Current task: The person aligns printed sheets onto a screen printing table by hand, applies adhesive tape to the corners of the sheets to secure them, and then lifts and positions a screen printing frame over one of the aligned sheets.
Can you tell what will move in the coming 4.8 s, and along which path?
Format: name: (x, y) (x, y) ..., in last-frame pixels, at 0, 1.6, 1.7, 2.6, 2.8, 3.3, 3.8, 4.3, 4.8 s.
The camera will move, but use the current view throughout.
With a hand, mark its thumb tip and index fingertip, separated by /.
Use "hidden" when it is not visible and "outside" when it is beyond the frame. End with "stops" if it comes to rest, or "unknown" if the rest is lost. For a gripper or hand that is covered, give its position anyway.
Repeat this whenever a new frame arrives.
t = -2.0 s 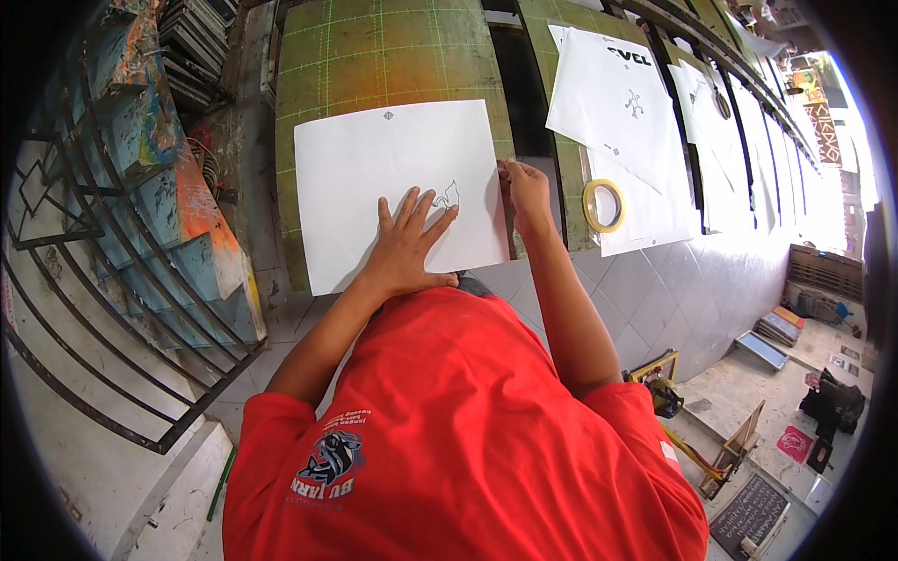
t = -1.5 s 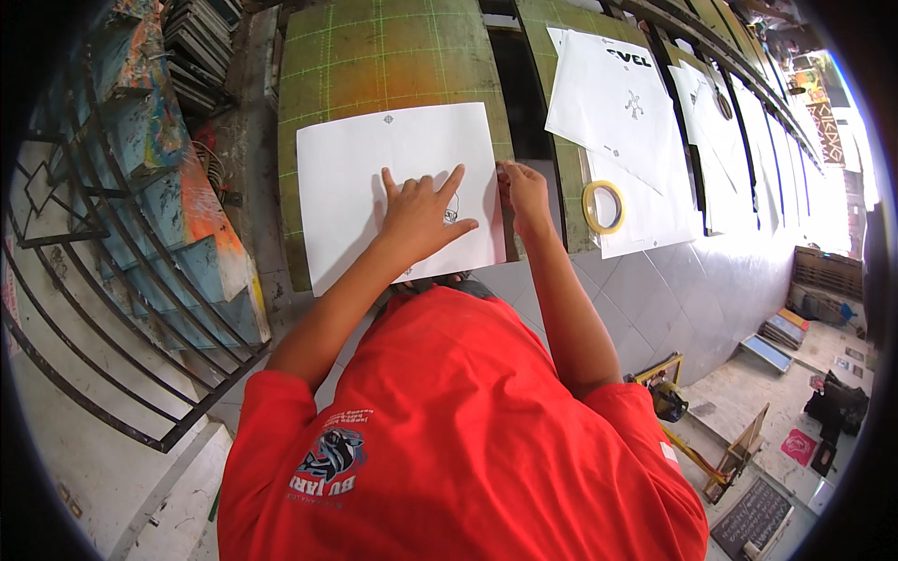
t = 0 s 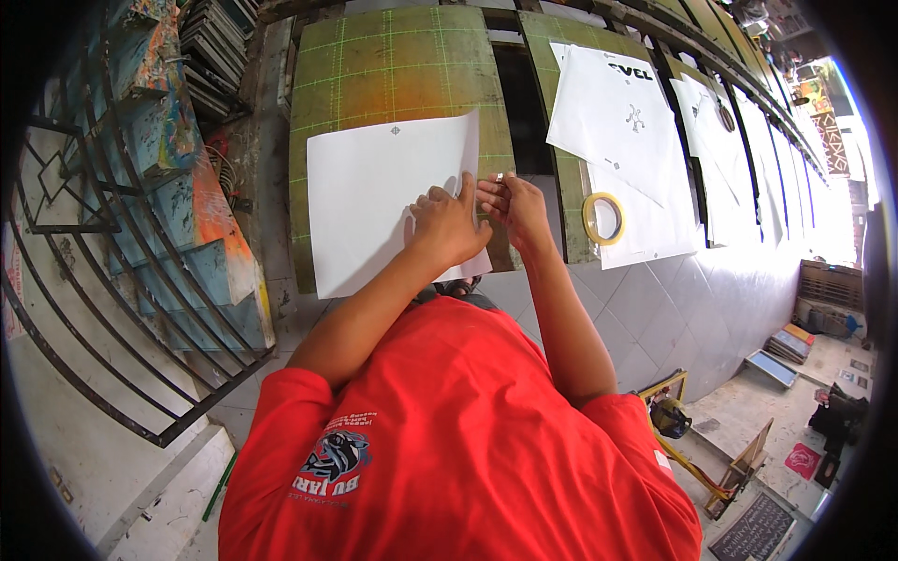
left hand: (479, 228)/(458, 176) (491, 234)/(481, 177) (490, 234)/(481, 177) (489, 233)/(480, 181) (488, 235)/(480, 181) (477, 221)/(459, 166) (549, 144)/(527, 119) (535, 127)/(530, 128) (558, 123)/(548, 127)
right hand: (510, 173)/(491, 178) (499, 175)/(494, 184) (499, 175)/(494, 184) (512, 184)/(526, 174) (505, 181)/(519, 171) (626, 198)/(636, 199) (636, 189)/(656, 195) (640, 191)/(662, 190) (576, 149)/(587, 130)

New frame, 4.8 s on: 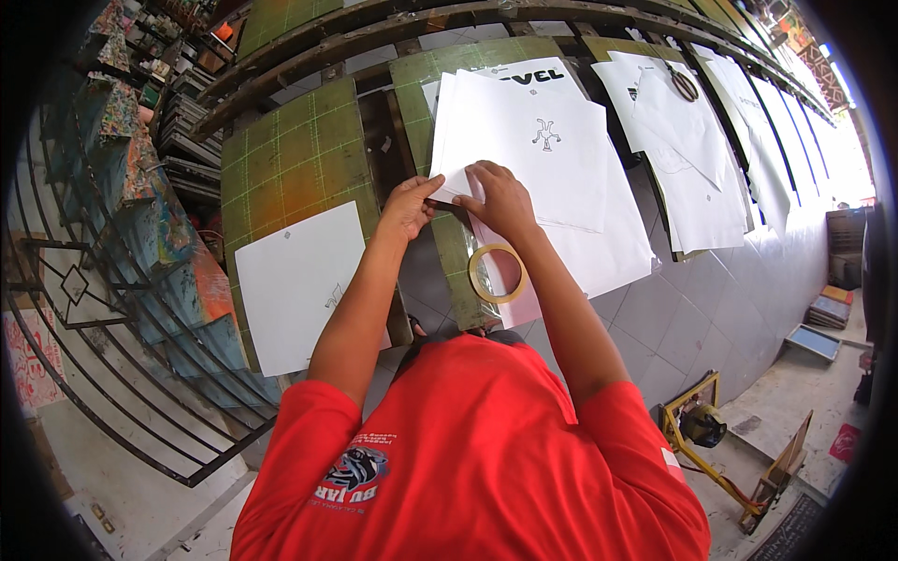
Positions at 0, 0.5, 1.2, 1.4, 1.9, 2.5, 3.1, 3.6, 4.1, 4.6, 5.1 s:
yellowish tape roll: (497, 273) (497, 273) (497, 273) (497, 273) (497, 273) (497, 273) (497, 273) (497, 273) (497, 273) (496, 273) (427, 324)
white sheets with cartoon figure on top: (522, 151) (523, 133) (571, 135) (600, 123) (574, 148) (577, 137) (566, 127) (554, 153) (555, 149) stops
white sheet with music notes: hidden (484, 158) (490, 151) (494, 150) (472, 149) (459, 154) (459, 152) (457, 154) (459, 154) (449, 153) (449, 153)
left hand: (440, 176)/(432, 183) (437, 186)/(422, 179) (428, 189)/(425, 180) (425, 189)/(422, 179) (418, 192)/(414, 184) (421, 194)/(415, 186) (421, 195)/(415, 185) (428, 202)/(422, 188) (443, 213)/(424, 192) (367, 311)/(355, 291) (431, 375)/(429, 341)
right hand: (460, 200)/(474, 172) (553, 153)/(549, 153) (611, 146)/(602, 151) (634, 139)/(626, 142) (539, 167)/(545, 165) (614, 134)/(610, 139) (561, 155)/(561, 150) (515, 201)/(519, 194) (528, 188)/(530, 176) (524, 282)/(520, 253) (487, 331)/(478, 317)

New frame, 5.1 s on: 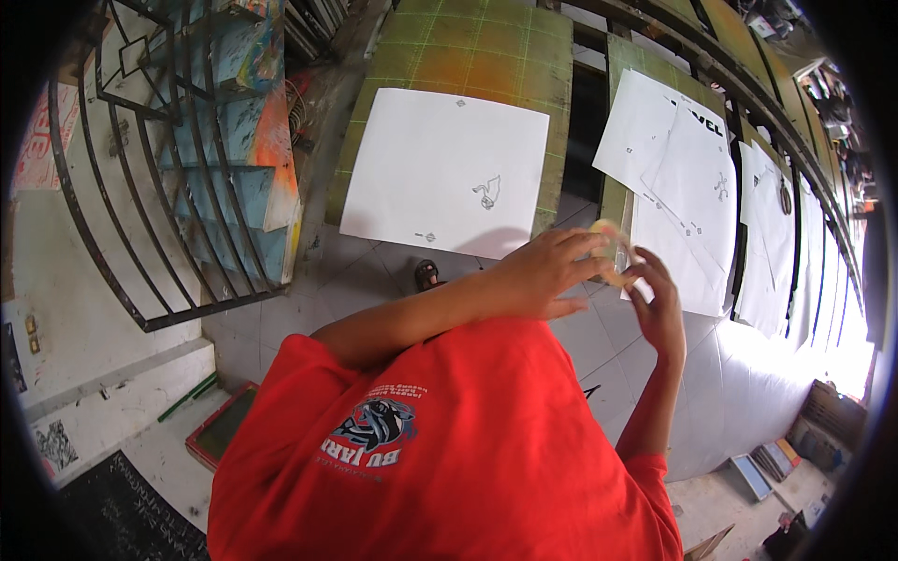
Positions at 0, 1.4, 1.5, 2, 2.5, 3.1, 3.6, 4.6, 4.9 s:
white sheet with small sketch: (446, 170) (446, 170) (446, 170) (436, 173) (439, 165) (573, 210) (773, 253) (755, 275) (766, 265)
yellowish tape roll: (612, 254) (474, 265) (504, 271) (631, 243) stops
white sheet with music notes: (631, 133) (631, 133) (631, 133) (631, 133) (631, 133) (631, 133) (631, 133) (639, 135) (613, 132)
left hand: (584, 304)/(603, 271) (484, 313)/(476, 292) (503, 312)/(503, 281) (343, 227)/(340, 235) (313, 196)/(318, 192) (450, 228)/(451, 203) (714, 250)/(710, 227) (645, 182)/(630, 152) (579, 147)/(554, 126)
right hand: (623, 290)/(625, 274) (489, 304)/(491, 274) (524, 303)/(531, 283) (617, 268)/(629, 258) (506, 243)/(506, 247) (650, 278)/(656, 269) (778, 331)/(781, 327) (752, 325)/(759, 339) (737, 296)/(755, 292)

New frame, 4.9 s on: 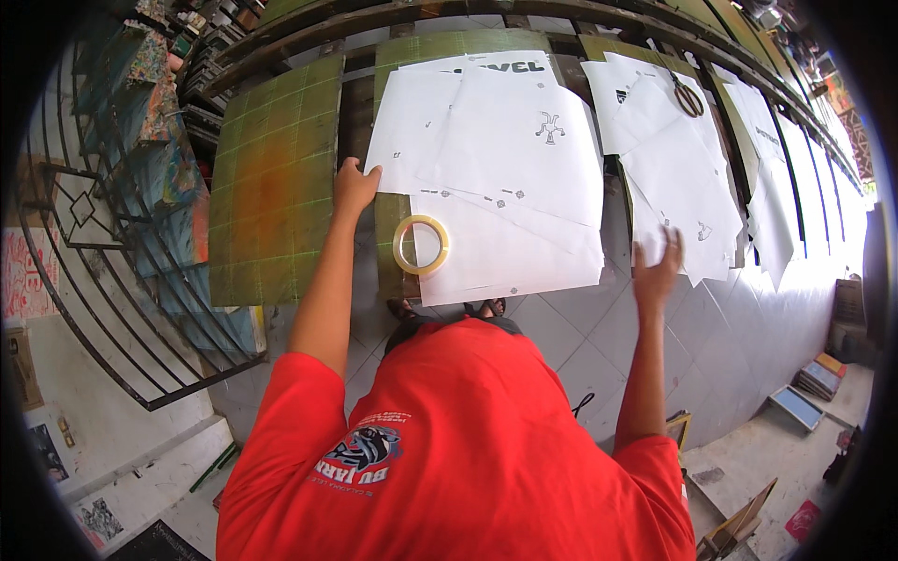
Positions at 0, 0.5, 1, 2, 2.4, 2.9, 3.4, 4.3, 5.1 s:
white sheet with music notes: (414, 135) (409, 149) (259, 209) (216, 174) (216, 216) (249, 231) (261, 239) stops
left hand: (378, 168)/(355, 160) (325, 168)/(325, 169) (249, 243)/(249, 241) (228, 266)/(242, 237) (231, 277)/(244, 249) (237, 278)/(238, 260) (237, 277)/(240, 259) (235, 288)/(236, 264) (236, 287)/(235, 262)
right hand: (638, 244)/(664, 228) (540, 242)/(548, 208) (368, 271)/(359, 237) (262, 291)/(263, 259) (280, 305)/(286, 286) (311, 285)/(316, 268) (325, 283)/(338, 257) (330, 299)/(324, 277) (333, 299)/(324, 278)

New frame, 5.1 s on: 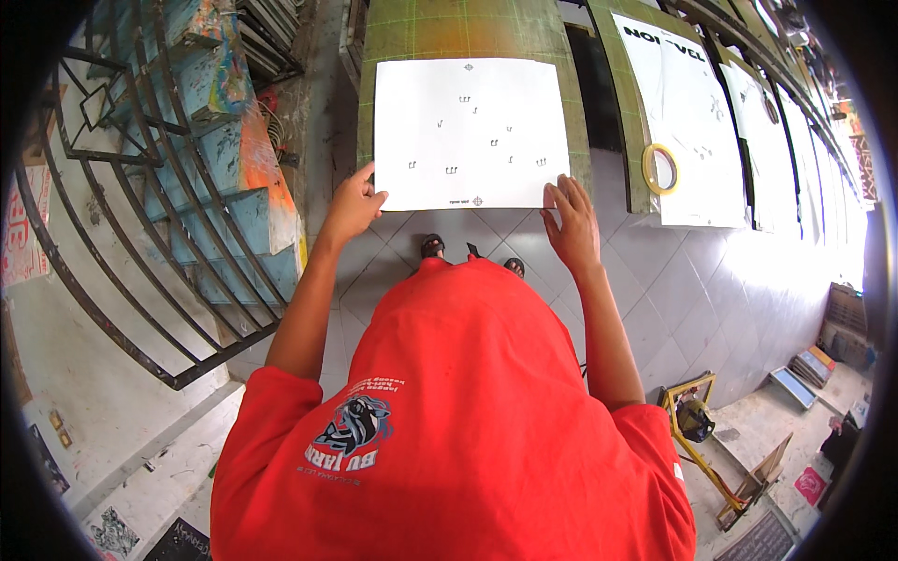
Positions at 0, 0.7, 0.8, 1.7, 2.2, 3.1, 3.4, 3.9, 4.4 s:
yellowish tape roll: (659, 168) (659, 168) (659, 168) (659, 168) (659, 168) (659, 168) (657, 167) (605, 288) (546, 299)
left hand: (385, 194)/(377, 162) (387, 192)/(379, 160) (387, 191)/(379, 160) (389, 203)/(380, 173) (388, 206)/(381, 176) (390, 197)/(379, 166) (568, 255)/(577, 219) (616, 314)/(616, 288) (555, 335)/(549, 326)
right hand: (548, 213)/(551, 187) (549, 213)/(553, 187) (549, 212)/(553, 187) (549, 212)/(554, 187) (549, 212)/(554, 187) (613, 201)/(635, 178) (653, 193)/(657, 178) (633, 305)/(622, 282) (572, 304)/(558, 266)

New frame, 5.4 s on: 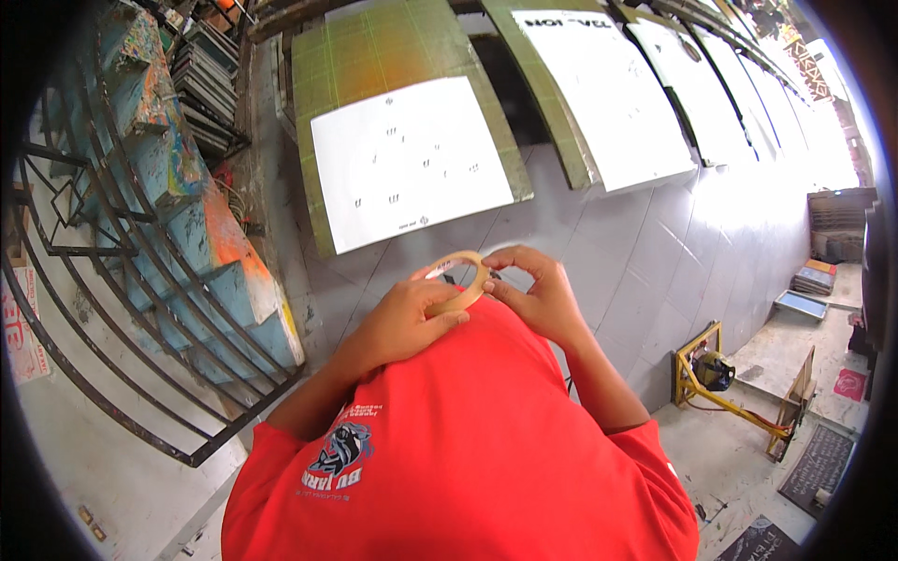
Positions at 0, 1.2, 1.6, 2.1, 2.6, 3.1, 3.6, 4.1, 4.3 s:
yellowish tape roll: (453, 283) (560, 198) (622, 254) (621, 225) (696, 216) (735, 212) (757, 210) (777, 163) (775, 162)
left hand: (464, 316)/(458, 310) (576, 257)/(548, 243) (608, 262)/(606, 249) (606, 246)/(605, 238) (606, 250)/(606, 237) (678, 252)/(679, 248) (752, 218)/(749, 218) (771, 168)/(768, 169) (770, 169)/(768, 169)
right hand: (493, 280)/(490, 265) (661, 269)/(677, 263) (660, 278)/(659, 268) (751, 113)/(756, 111) (622, 220)/(594, 199) (699, 271)/(694, 258) (778, 192)/(770, 192) (770, 120)/(766, 124) (754, 94)/(751, 100)

